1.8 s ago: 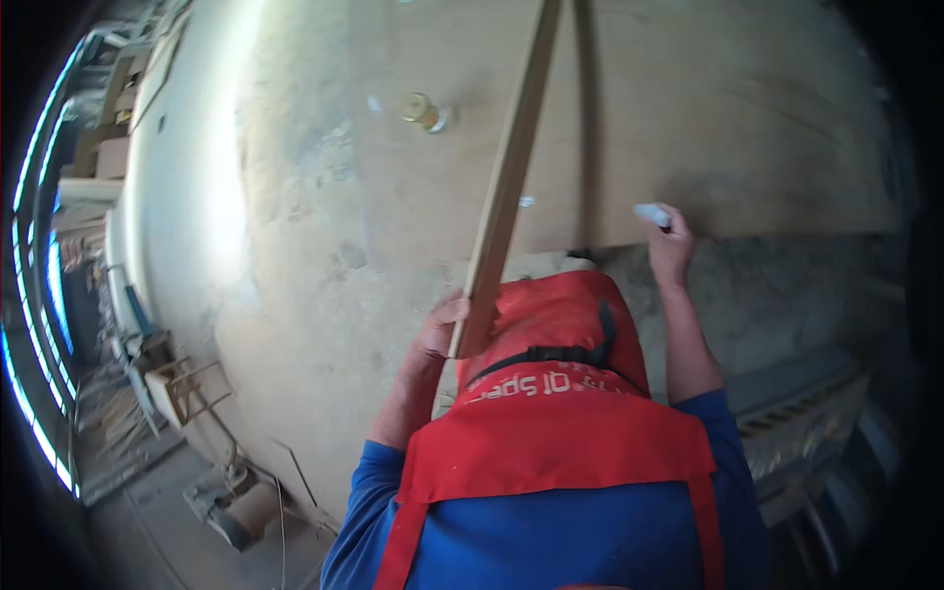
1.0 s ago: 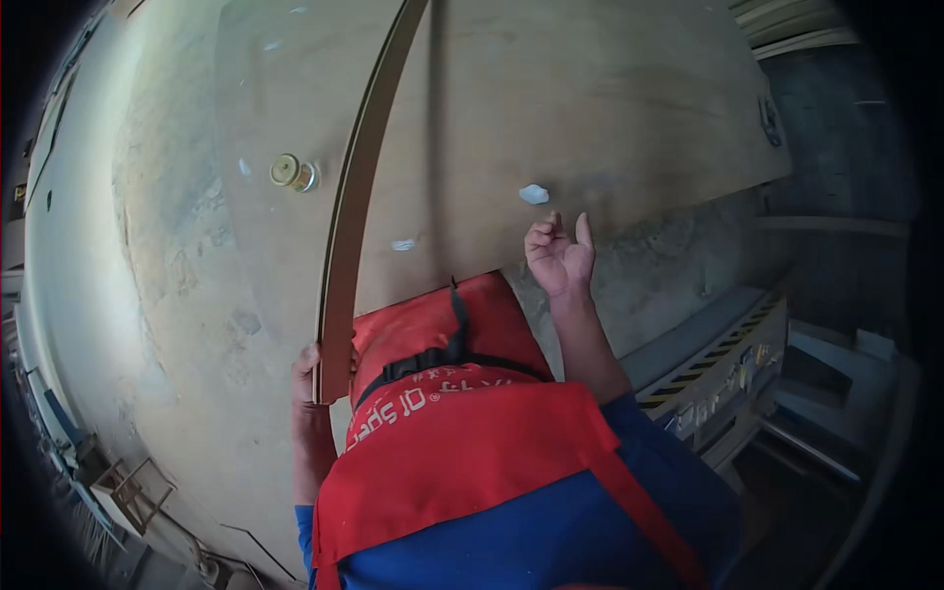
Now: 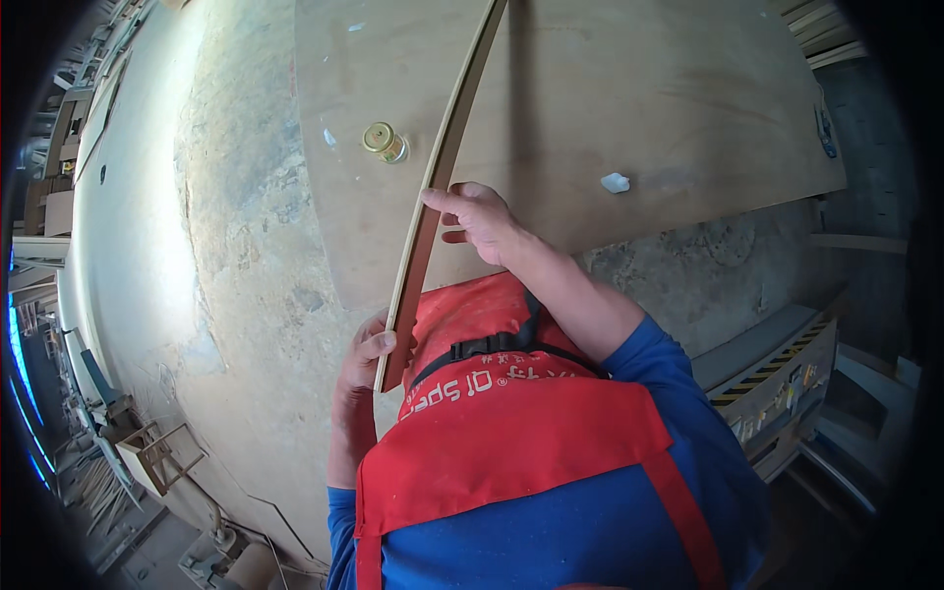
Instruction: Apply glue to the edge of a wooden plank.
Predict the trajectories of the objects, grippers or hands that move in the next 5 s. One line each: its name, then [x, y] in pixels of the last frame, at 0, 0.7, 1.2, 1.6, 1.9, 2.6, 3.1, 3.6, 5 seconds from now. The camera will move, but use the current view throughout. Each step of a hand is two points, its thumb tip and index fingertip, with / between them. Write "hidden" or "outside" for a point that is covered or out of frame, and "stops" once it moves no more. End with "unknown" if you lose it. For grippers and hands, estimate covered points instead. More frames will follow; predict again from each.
long wooden plank: [441, 170] [453, 167] [458, 160] [444, 189] [444, 191] [441, 198] [437, 210] [435, 216] [432, 219]
small white glue bottle: [615, 183] [615, 183] [615, 183] [615, 183] [615, 183] [556, 217] [446, 300] [434, 310] [432, 312]
left hand: [390, 334]/[410, 322] [403, 288]/[431, 292] [411, 288]/[431, 292] [400, 281]/[441, 288] [401, 279]/[444, 287] [409, 278]/[448, 290] [414, 275]/[447, 292] [416, 275]/[441, 288] [419, 268]/[439, 296]
right hand: [430, 191]/[436, 201] [430, 218]/[433, 221] [432, 219]/[435, 222] [607, 217]/[628, 216] [608, 197]/[633, 184] [560, 226]/[561, 216] [471, 300]/[464, 285] [464, 305]/[453, 290] [465, 306]/[452, 293]

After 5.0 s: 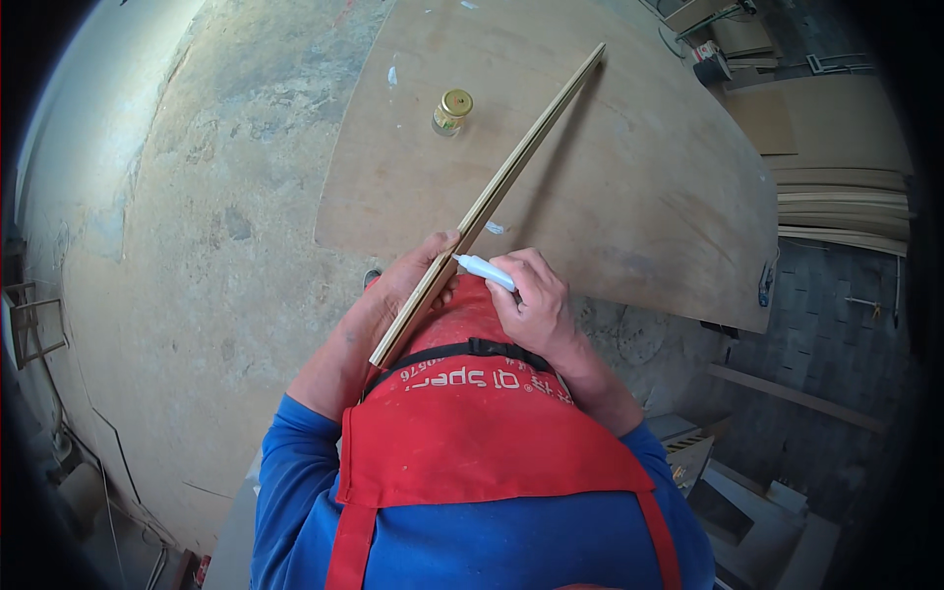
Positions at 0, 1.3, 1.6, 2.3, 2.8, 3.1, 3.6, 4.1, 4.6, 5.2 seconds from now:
long wooden plank: [491, 196] [494, 193] [494, 193] [497, 188] [493, 181] [494, 182] [500, 175] [502, 163] [497, 170] [482, 186]
small white glue bottle: [487, 271] [482, 257] [498, 245] [541, 208] [576, 243] [590, 256] stops
left hand: [455, 232]/[455, 267] [452, 231]/[460, 266] [452, 233]/[458, 272] [450, 231]/[456, 271] [420, 222]/[453, 270] [421, 221]/[461, 268] [411, 246]/[441, 288] [393, 268]/[407, 297] [375, 300]/[381, 310] [385, 300]/[384, 292]
right hand: [497, 282]/[500, 264] [486, 274]/[482, 256] [497, 257]/[498, 239] [527, 219]/[540, 207] [567, 249]/[574, 233] [575, 258]/[584, 251] [577, 265]/[589, 263] [522, 194]/[512, 201] [485, 183]/[475, 184] [504, 176]/[492, 171]

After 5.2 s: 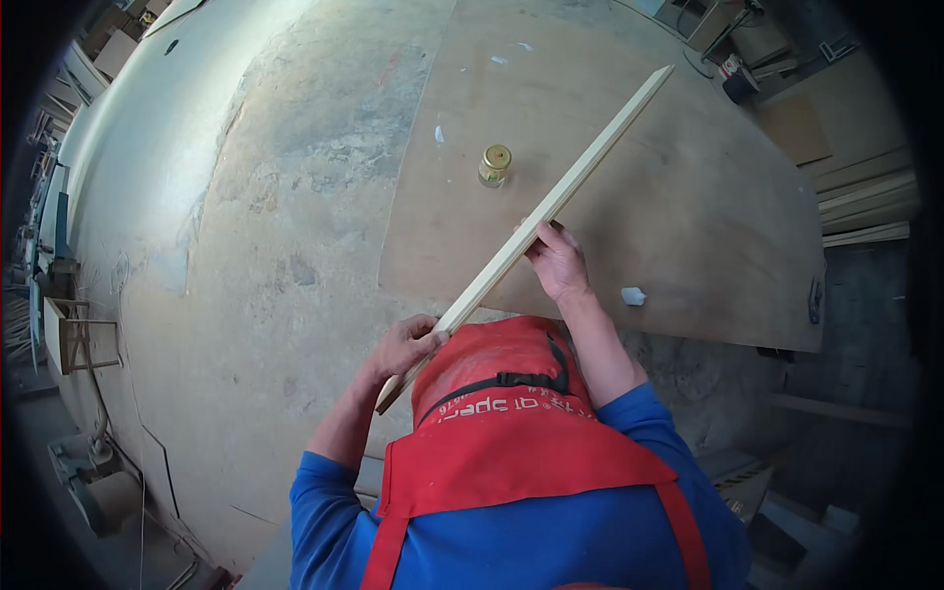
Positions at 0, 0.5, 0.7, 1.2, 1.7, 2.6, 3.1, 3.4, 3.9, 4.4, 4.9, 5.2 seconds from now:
long wooden plank: [527, 233] [558, 194] [554, 194] [449, 263] [363, 367] [371, 369] [402, 350] [422, 340] [446, 343] [422, 362] [418, 371] [426, 367]
small white glue bottle: [633, 296] [633, 296] [633, 296] [633, 296] [633, 296] [633, 296] [633, 296] [637, 292] [602, 300] [533, 341] [521, 356] [533, 353]
left hand: [444, 336]/[444, 330] [442, 301]/[436, 283] [433, 293]/[432, 276] [450, 323]/[429, 274] [396, 396]/[378, 336] [277, 394]/[272, 369] [289, 396]/[283, 381] [334, 394]/[317, 366] [434, 368]/[409, 337] [472, 370]/[429, 335] [482, 377]/[439, 337] [481, 377]/[438, 337]
right hand: [544, 223]/[534, 219] [531, 235]/[536, 212] [543, 252]/[547, 217] [532, 359]/[517, 313] [482, 408]/[453, 370] [611, 288]/[611, 288] [626, 307]/[649, 303] [623, 297]/[639, 286] [592, 312]/[595, 299] [543, 348]/[539, 325] [553, 354]/[546, 334] [562, 350]/[556, 333]

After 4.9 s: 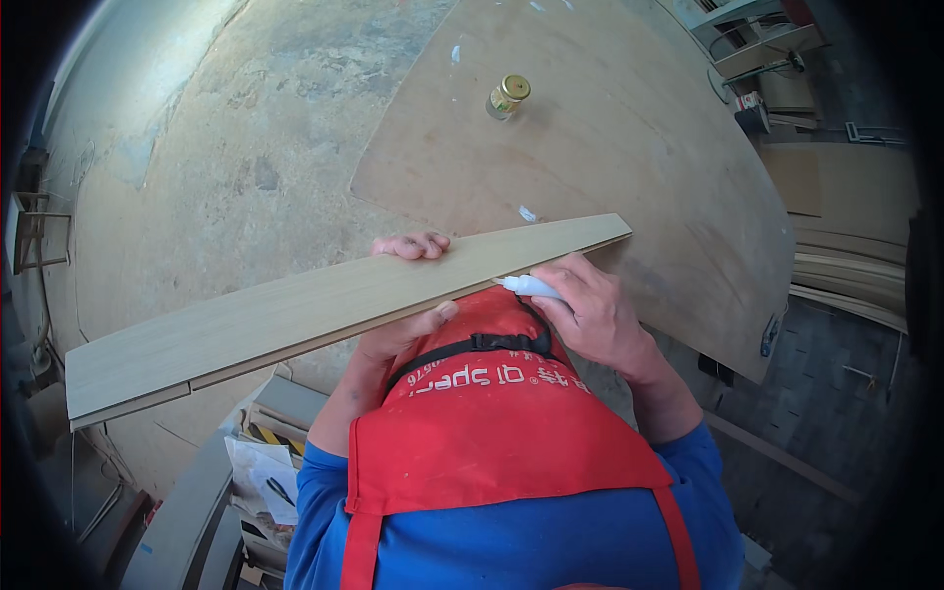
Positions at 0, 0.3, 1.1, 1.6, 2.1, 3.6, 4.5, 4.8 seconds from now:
long wooden plank: [383, 289] [394, 286] [418, 274] [427, 270] [423, 269] [341, 241] [394, 223] [401, 231]
small white glue bottle: [534, 286] [547, 286] [595, 261] [614, 252] [623, 251] [496, 303] [515, 274] [514, 276]
left hand: [458, 310]/[418, 251] [456, 310]/[417, 252] [451, 303]/[409, 242] [447, 300]/[404, 240] [446, 297]/[404, 240] [176, 331]/[110, 273] [188, 271]/[132, 251] [299, 266]/[234, 209]
right hand: [542, 302]/[541, 276] [551, 300]/[553, 277] [593, 277]/[596, 257] [612, 266]/[615, 249] [622, 261]/[625, 249] [503, 305]/[505, 289] [510, 288]/[513, 269] [506, 289]/[511, 271]

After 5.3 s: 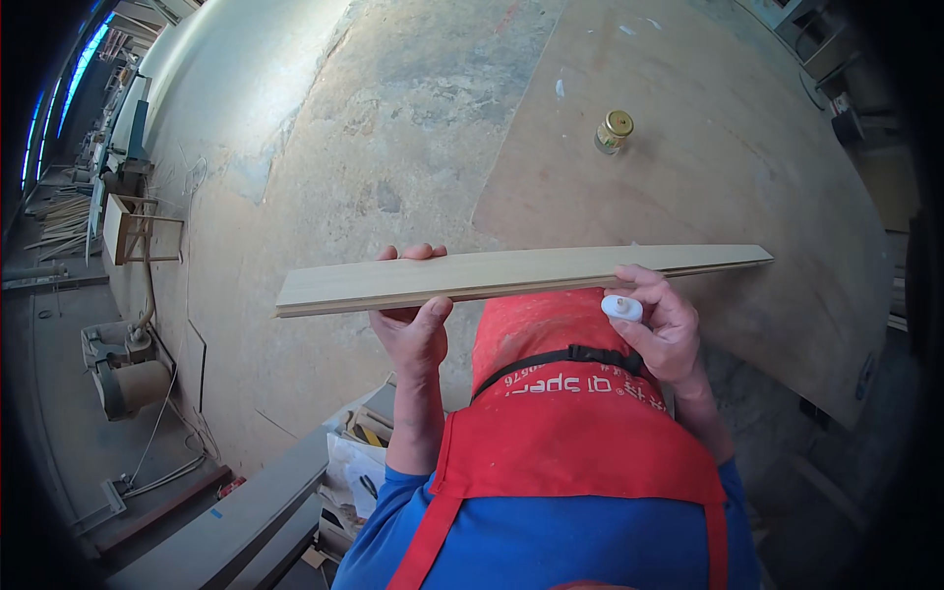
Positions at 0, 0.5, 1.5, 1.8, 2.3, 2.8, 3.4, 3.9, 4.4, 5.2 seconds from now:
long wooden plank: [524, 271] [498, 299] [479, 306] [483, 300] [502, 288] [526, 282] [544, 282] [554, 283] [566, 279] [525, 291]
small white glue bottle: [621, 308] [554, 320] [518, 330] [543, 322] [594, 306] [647, 295] [683, 287] [696, 287] [726, 280] [630, 287]
left hand: [447, 303]/[389, 247] [464, 334]/[399, 271] [475, 344]/[407, 273] [473, 341]/[406, 267] [472, 333]/[400, 260] [466, 328]/[394, 255] [461, 326]/[388, 254] [461, 330]/[386, 253] [456, 327]/[387, 252] [510, 339]/[431, 260]
right hand: [620, 324]/[625, 304] [558, 334]/[558, 306] [535, 346]/[523, 320] [563, 338]/[549, 312] [619, 318]/[609, 298] [667, 312]/[660, 289] [698, 302]/[694, 280] [715, 299]/[709, 280] [740, 291]/[735, 275] [642, 292]/[649, 265]

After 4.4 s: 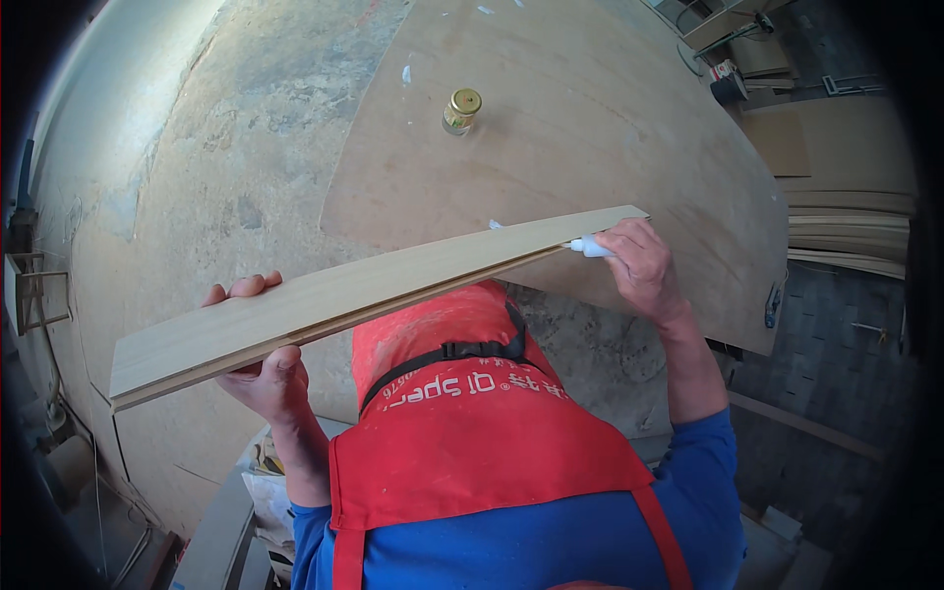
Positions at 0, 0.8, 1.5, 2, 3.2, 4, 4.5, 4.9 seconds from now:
long wooden plank: [401, 279] [353, 302] [324, 320] [322, 317] [305, 315] [319, 310] [336, 304] [378, 273]
small white glue bottle: [594, 246] [472, 277] [354, 339] [357, 334] [288, 354] [328, 334] [439, 291] [484, 304]
left hand: [288, 356]/[214, 284] [350, 357]/[254, 286] [362, 359]/[264, 294] [357, 357]/[261, 289] [354, 356]/[263, 291] [350, 347]/[264, 292] [335, 342]/[258, 283] [322, 320]/[255, 268]
right hand: [613, 255]/[605, 239] [489, 279]/[487, 249] [392, 332]/[354, 325] [403, 332]/[367, 326] [333, 343]/[287, 339] [370, 337]/[335, 323] [441, 309]/[446, 281] [484, 318]/[489, 288]

